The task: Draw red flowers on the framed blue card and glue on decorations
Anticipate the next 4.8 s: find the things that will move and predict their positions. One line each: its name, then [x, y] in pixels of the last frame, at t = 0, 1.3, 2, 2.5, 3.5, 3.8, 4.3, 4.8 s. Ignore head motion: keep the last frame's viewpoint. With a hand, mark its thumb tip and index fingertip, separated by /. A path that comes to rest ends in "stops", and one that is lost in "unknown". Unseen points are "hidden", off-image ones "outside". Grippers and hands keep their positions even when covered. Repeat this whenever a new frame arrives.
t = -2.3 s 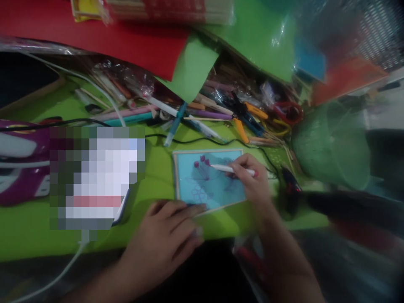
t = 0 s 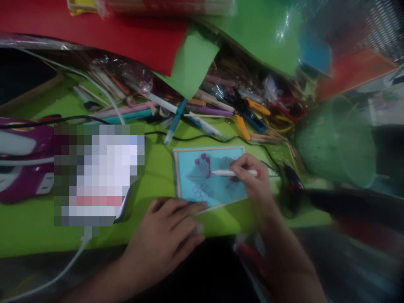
white marker with red tip: [234, 173] [234, 173] [235, 175] [230, 166] [228, 165] [229, 165] [229, 165] [231, 170]
right hand: [232, 167]/[234, 174] [231, 167]/[234, 173] [232, 169]/[234, 175] [226, 162]/[228, 166] [225, 161]/[227, 165] [226, 160]/[228, 166] [226, 161]/[228, 166] [228, 165]/[230, 171]

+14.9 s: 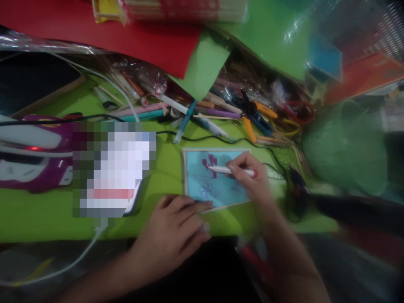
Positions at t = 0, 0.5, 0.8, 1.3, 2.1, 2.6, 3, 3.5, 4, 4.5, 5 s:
right hand: [229, 167]/[232, 172] [230, 167]/[234, 173] [231, 168]/[236, 173] [230, 167]/[233, 172] [232, 168]/[236, 173] [234, 169]/[237, 174] stops

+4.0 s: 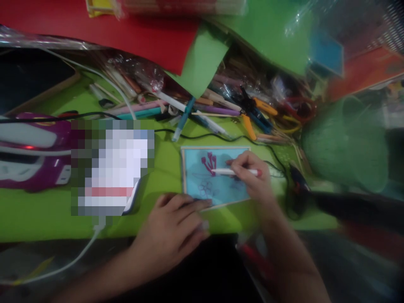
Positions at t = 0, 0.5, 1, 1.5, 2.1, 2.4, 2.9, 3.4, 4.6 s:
white marker with red tip: [236, 172] [237, 173] [237, 173] [240, 174] [247, 170] [255, 161] [268, 169] [247, 182] [242, 183]
right hand: [232, 167]/[236, 173] [232, 167]/[236, 173] [233, 168]/[237, 174] [235, 169]/[239, 176] [247, 163]/[245, 168] [263, 158]/[252, 157] [269, 168]/[263, 161] [243, 178]/[243, 177] [237, 182]/[238, 182]

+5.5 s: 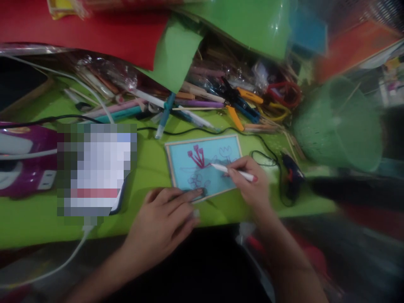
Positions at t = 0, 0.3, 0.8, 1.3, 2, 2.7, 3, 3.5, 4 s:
right hand: [228, 170]/[229, 171] [230, 168]/[231, 170] [232, 165]/[233, 167] [234, 163]/[235, 164] [233, 165]/[234, 166] [229, 170]/[230, 171] [227, 172]/[228, 173] [225, 173]/[226, 174] [229, 171]/[230, 172]

